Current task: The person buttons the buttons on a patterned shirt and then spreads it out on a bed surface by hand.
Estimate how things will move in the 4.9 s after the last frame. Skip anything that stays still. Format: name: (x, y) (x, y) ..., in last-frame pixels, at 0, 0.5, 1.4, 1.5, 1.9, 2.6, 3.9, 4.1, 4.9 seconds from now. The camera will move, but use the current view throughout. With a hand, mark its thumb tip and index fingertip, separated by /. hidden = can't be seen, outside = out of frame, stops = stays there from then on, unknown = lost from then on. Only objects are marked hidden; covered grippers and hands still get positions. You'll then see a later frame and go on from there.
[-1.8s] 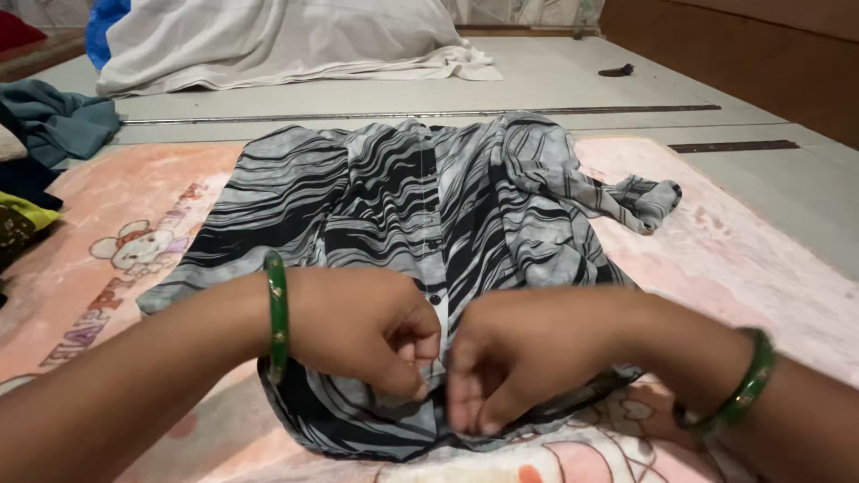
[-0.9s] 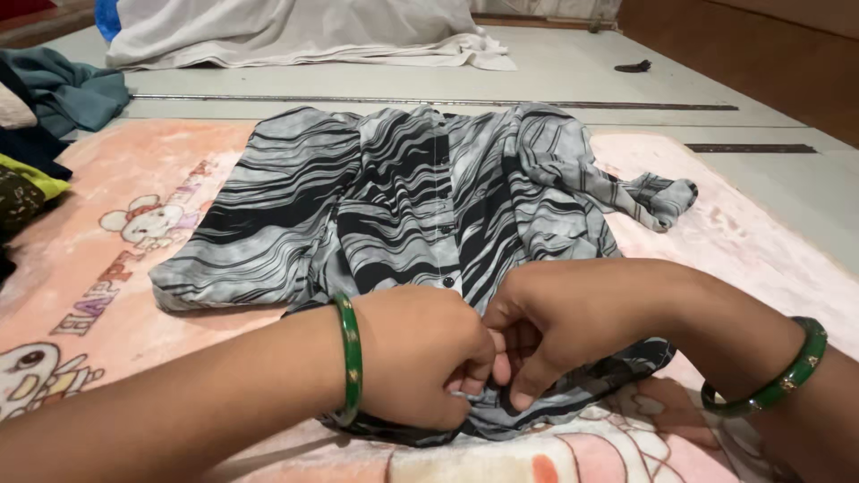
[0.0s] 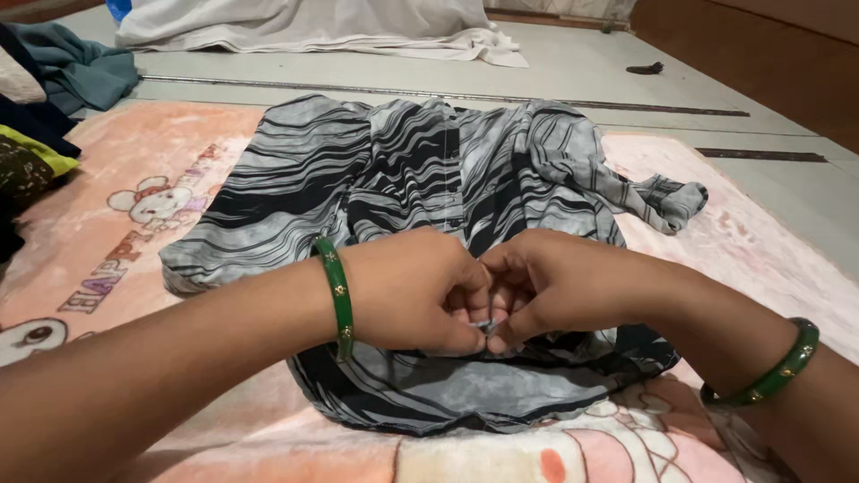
grey and black patterned shirt: (450, 221) (452, 224) (435, 254) (434, 248) (434, 250) (440, 254) (444, 243) (443, 230) (464, 180)
left hand: (468, 341)/(464, 328) (464, 340)/(463, 331) (469, 418)/(471, 400) (473, 427)/(476, 404) (469, 456)/(471, 401) (459, 440)/(482, 397) (475, 402)/(460, 375) (472, 386)/(450, 362) (342, 212)/(361, 128)
right hand: (498, 350)/(475, 322) (491, 345)/(501, 311) (506, 421)/(520, 404) (510, 423)/(516, 407) (516, 413)/(519, 398) (512, 415)/(521, 405) (475, 416)/(480, 368) (488, 398)/(491, 368) (657, 155)/(655, 137)

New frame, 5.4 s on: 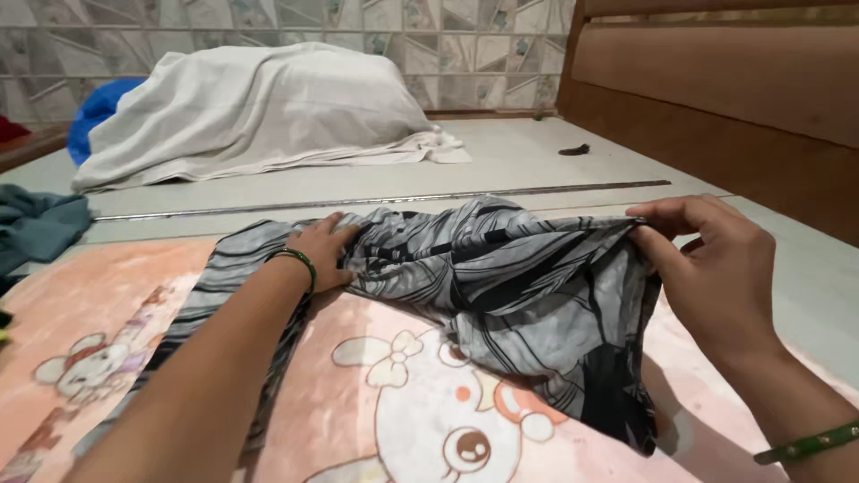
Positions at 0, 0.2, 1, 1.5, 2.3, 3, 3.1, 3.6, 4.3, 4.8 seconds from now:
grey and black patterned shirt: (436, 275) (439, 272) (352, 359) (414, 325) (291, 424) (294, 354) (308, 324) (361, 335) (367, 325) (371, 322)
left hand: (352, 279)/(355, 225) (365, 266)/(372, 234) (137, 471)/(154, 426) (314, 329)/(312, 281) outside (45, 220)/(55, 226) (91, 181)/(109, 182) (264, 286)/(243, 253) (197, 434)/(208, 369) (186, 420)/(146, 420)
right hand: (642, 229)/(638, 213) (640, 230)/(639, 213) (571, 290)/(563, 281) (672, 233)/(671, 222) (623, 314)/(607, 309) (667, 227)/(657, 230) (653, 204)/(641, 209) (596, 257)/(604, 248) (566, 305)/(572, 317) (561, 291)/(566, 306)

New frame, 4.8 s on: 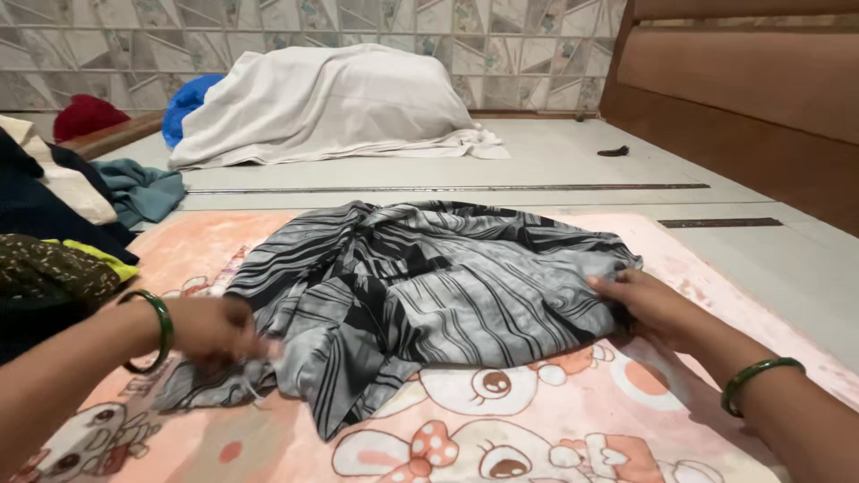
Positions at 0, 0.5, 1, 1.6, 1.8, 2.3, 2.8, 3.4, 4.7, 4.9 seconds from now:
grey and black patterned shirt: (416, 293) (424, 293) (429, 286) (434, 277) (435, 276) (434, 270) (426, 273) (450, 291) stops
left hand: (265, 355)/(234, 352) (242, 197)/(242, 198) (316, 388)/(320, 334) (322, 304)/(313, 272) (346, 335)/(324, 310) (299, 273)/(311, 279) (241, 233)/(264, 251) (346, 345)/(327, 291) (286, 392)/(328, 346) (277, 390)/(324, 340)
right hand: (588, 280)/(593, 296) (595, 297)/(603, 287) (586, 313)/(596, 257) (611, 296)/(612, 275) (601, 354)/(583, 288) (636, 281)/(631, 272) (637, 287)/(645, 286) (631, 341)/(604, 285) (697, 346)/(682, 340) (715, 342)/(695, 328)

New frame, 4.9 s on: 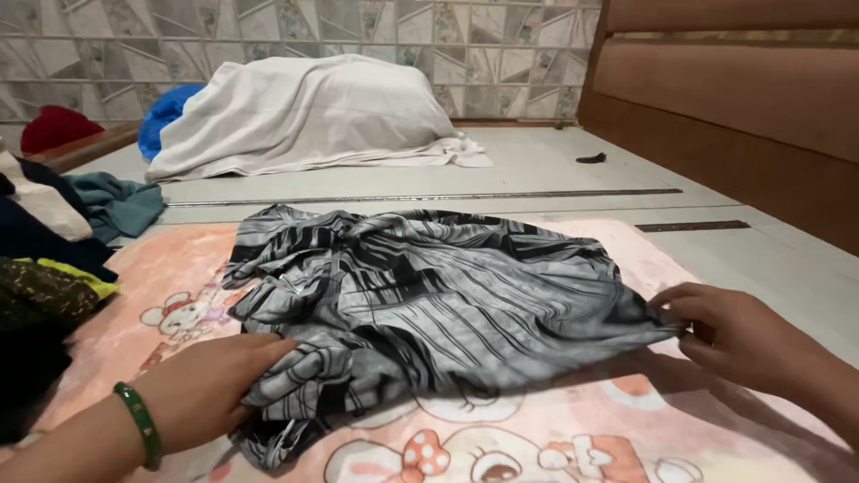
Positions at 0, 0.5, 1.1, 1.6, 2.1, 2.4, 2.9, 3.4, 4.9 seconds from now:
grey and black patterned shirt: (429, 306) (440, 334) (450, 350) (448, 307) (446, 310) (446, 318) (438, 322) (428, 325) (426, 305)
left hand: (260, 404)/(307, 352) (222, 439)/(261, 426) (175, 462)/(197, 443) (290, 357)/(274, 338) (212, 320)/(182, 339) (172, 332)/(151, 355) (185, 331)/(153, 353) (150, 380)/(139, 371) (325, 273)/(294, 269)
right hand: (682, 340)/(663, 327) (702, 389)/(684, 397) (719, 394)/(691, 389) (376, 373)/(361, 312) (379, 390)/(363, 328) (379, 391)/(363, 331) (378, 387)/(362, 330) (364, 473)/(349, 478) (403, 388)/(373, 356)

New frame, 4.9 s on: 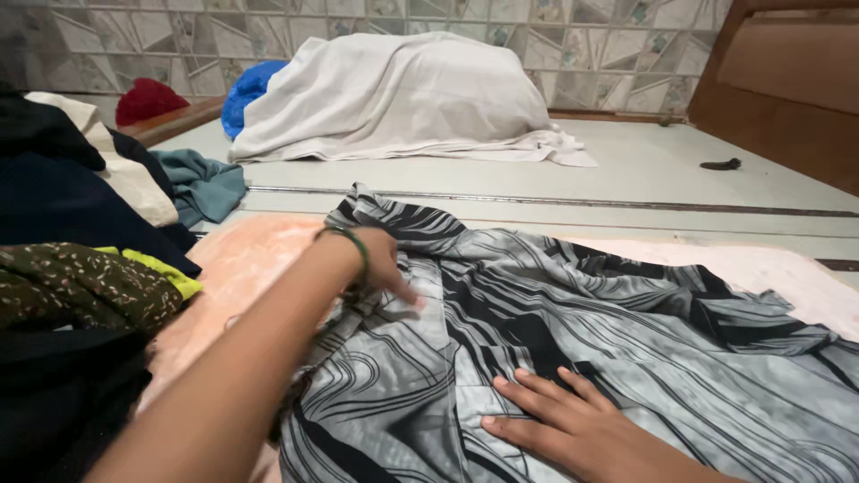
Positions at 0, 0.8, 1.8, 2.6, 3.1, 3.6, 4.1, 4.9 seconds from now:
grey and black patterned shirt: (557, 356) (562, 349) (561, 349) (560, 333) (557, 339) (544, 325) stops
left hand: (424, 297)/(386, 284) (432, 272)/(422, 250) (419, 283)/(400, 251) (418, 282)/(401, 252) (420, 282)/(403, 252) (417, 281)/(401, 251) stops
right hand: (529, 475)/(486, 419) (525, 460)/(482, 424) (725, 297)/(708, 285) (703, 300)/(684, 293) (671, 310)/(664, 292) (681, 220)/(674, 202) (663, 232)/(674, 189) (613, 260)/(613, 222)

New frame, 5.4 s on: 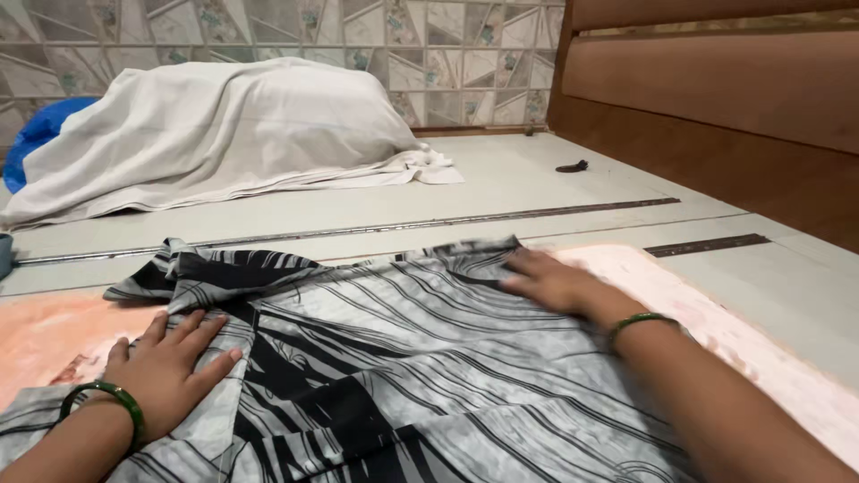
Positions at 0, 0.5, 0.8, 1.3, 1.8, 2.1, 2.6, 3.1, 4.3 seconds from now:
left hand: (233, 364)/(216, 320) (249, 352)/(236, 302) (335, 410)/(329, 346) (333, 412)/(331, 347) (329, 415)/(329, 343) (331, 416)/(331, 348) (331, 410)/(328, 348) stops
right hand: (505, 284)/(508, 259) (574, 280)/(589, 274) (574, 272)/(586, 261) (576, 294)/(583, 287) (639, 305)/(648, 302) (654, 323)/(670, 321) (618, 273)/(622, 273) (513, 267)/(505, 262) (591, 255)/(592, 253)

